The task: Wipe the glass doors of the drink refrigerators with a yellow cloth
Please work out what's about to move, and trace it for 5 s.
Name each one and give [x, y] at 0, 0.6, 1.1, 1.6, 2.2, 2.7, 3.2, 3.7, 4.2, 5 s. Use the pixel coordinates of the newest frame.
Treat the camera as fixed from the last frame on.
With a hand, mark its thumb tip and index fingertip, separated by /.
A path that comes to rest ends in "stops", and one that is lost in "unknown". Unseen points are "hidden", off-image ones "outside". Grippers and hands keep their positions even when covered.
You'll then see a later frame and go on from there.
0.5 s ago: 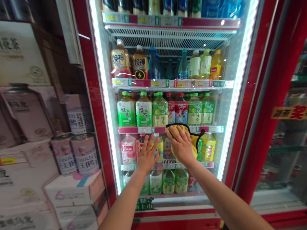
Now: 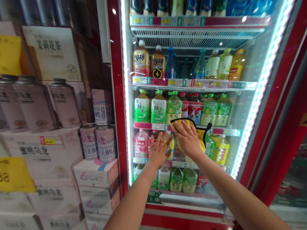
yellow cloth with black trim: [191, 135] [181, 139] [179, 138] [168, 124] [153, 136] [149, 141] [144, 142] [144, 150] [153, 147] [177, 149]
left hand: [171, 149]/[171, 137] [152, 154]/[149, 138] [153, 155]/[149, 139] [154, 156]/[149, 140] [138, 162]/[130, 146] [131, 164]/[124, 149] [124, 170]/[120, 154] [121, 177]/[120, 160] [125, 171]/[124, 153] [152, 156]/[152, 141]
right hand: [180, 136]/[172, 127] [169, 140]/[158, 132] [165, 141]/[155, 134] [156, 129]/[146, 121] [139, 142]/[131, 136] [136, 147]/[126, 142] [130, 148]/[121, 145] [131, 158]/[122, 156] [143, 156]/[133, 149] [167, 153]/[159, 145]

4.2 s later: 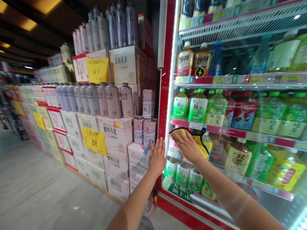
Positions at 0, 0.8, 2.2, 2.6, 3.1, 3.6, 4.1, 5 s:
yellow cloth with black trim: [190, 141] [217, 148] [282, 156] [298, 165] outside outside outside outside
left hand: [163, 156]/[165, 141] [188, 149]/[190, 135] [221, 159]/[228, 144] [229, 162]/[238, 148] [239, 167]/[256, 155] [248, 170]/[261, 156] [247, 171]/[261, 157] [251, 172]/[261, 159]
right hand: [179, 147]/[171, 139] [204, 150]/[197, 140] [262, 154]/[257, 141] [280, 163]/[274, 148] outside outside outside outside

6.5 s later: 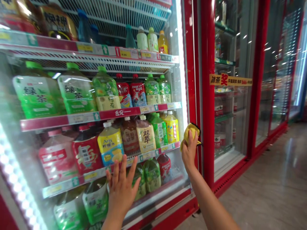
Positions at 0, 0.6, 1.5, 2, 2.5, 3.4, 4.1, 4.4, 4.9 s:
yellow cloth with black trim: [190, 136] [170, 136] [160, 145] [168, 147] [170, 148] [140, 158] [145, 163] [122, 178] [112, 192]
left hand: [140, 177]/[135, 161] [127, 179]/[122, 162] [121, 187]/[114, 167] [120, 187]/[104, 171] [120, 187]/[106, 173] [114, 192]/[102, 176] [106, 199]/[92, 183] [95, 209]/[76, 192] [85, 217]/[62, 201]
right hand: [182, 143]/[186, 130] [163, 146]/[161, 130] [153, 155]/[147, 140] [158, 155]/[157, 141] [162, 156]/[158, 145] [136, 167]/[124, 160] [138, 170]/[125, 167] [115, 190]/[98, 186] [101, 206]/[82, 204]

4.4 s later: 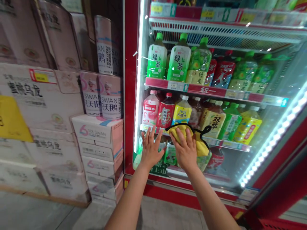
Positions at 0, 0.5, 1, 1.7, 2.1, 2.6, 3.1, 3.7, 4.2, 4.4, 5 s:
yellow cloth with black trim: [189, 139] [181, 143] [183, 147] [176, 131] [166, 128] [150, 117] [146, 121] [147, 130] [149, 137] [150, 147] [166, 147]
left hand: [164, 147]/[162, 130] [158, 147]/[153, 130] [155, 150]/[150, 133] [150, 153]/[146, 137] [144, 154]/[137, 139] [138, 151]/[135, 139] [137, 152]/[132, 141] [133, 166]/[132, 152] [134, 171]/[135, 156] [135, 170]/[134, 156] [136, 155]/[134, 142]
right hand: [181, 144]/[173, 134] [171, 147]/[163, 139] [171, 150]/[163, 143] [162, 136]/[157, 129] [152, 134]/[146, 127] [136, 125]/[128, 119] [131, 129]/[124, 125] [134, 141]/[126, 138] [136, 147]/[128, 142] [141, 153]/[129, 149] [155, 153]/[146, 146]

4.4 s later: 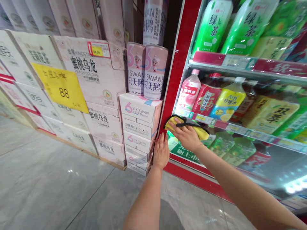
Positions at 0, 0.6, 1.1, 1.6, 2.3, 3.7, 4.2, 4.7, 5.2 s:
yellow cloth with black trim: [187, 128] [206, 130] [212, 137] [228, 142] [244, 145] [290, 159] outside outside outside
left hand: [165, 147]/[166, 134] [169, 134]/[169, 121] [178, 132]/[182, 120] [191, 134]/[202, 124] [204, 138]/[219, 131] [234, 148]/[255, 142] [241, 151]/[265, 146] [248, 154]/[279, 154] [254, 159]/[287, 159]
right hand: [177, 133]/[166, 127] [191, 135]/[183, 126] [199, 142]/[191, 134] [214, 145]/[207, 136] [227, 146]/[221, 138] [266, 159]/[264, 148] [282, 162]/[295, 150] [293, 166]/outside [293, 172]/outside

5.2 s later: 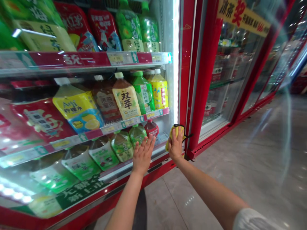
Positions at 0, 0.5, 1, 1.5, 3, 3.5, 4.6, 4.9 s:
yellow cloth with black trim: [176, 137] [175, 139] [172, 148] [174, 151] [160, 164] [148, 171] [112, 196] [103, 195]
left hand: [146, 150]/[155, 138] [151, 153]/[160, 142] [146, 162]/[156, 151] [143, 165]/[154, 154] [120, 186]/[131, 174] [107, 196]/[114, 181] outside/[69, 213] outside/[55, 222]
right hand: [171, 138]/[173, 127] [173, 138]/[178, 127] [172, 143]/[179, 136] [177, 145]/[183, 140] [155, 168]/[157, 156] [142, 179]/[143, 164] [106, 210]/[90, 208] [96, 208]/[83, 203]

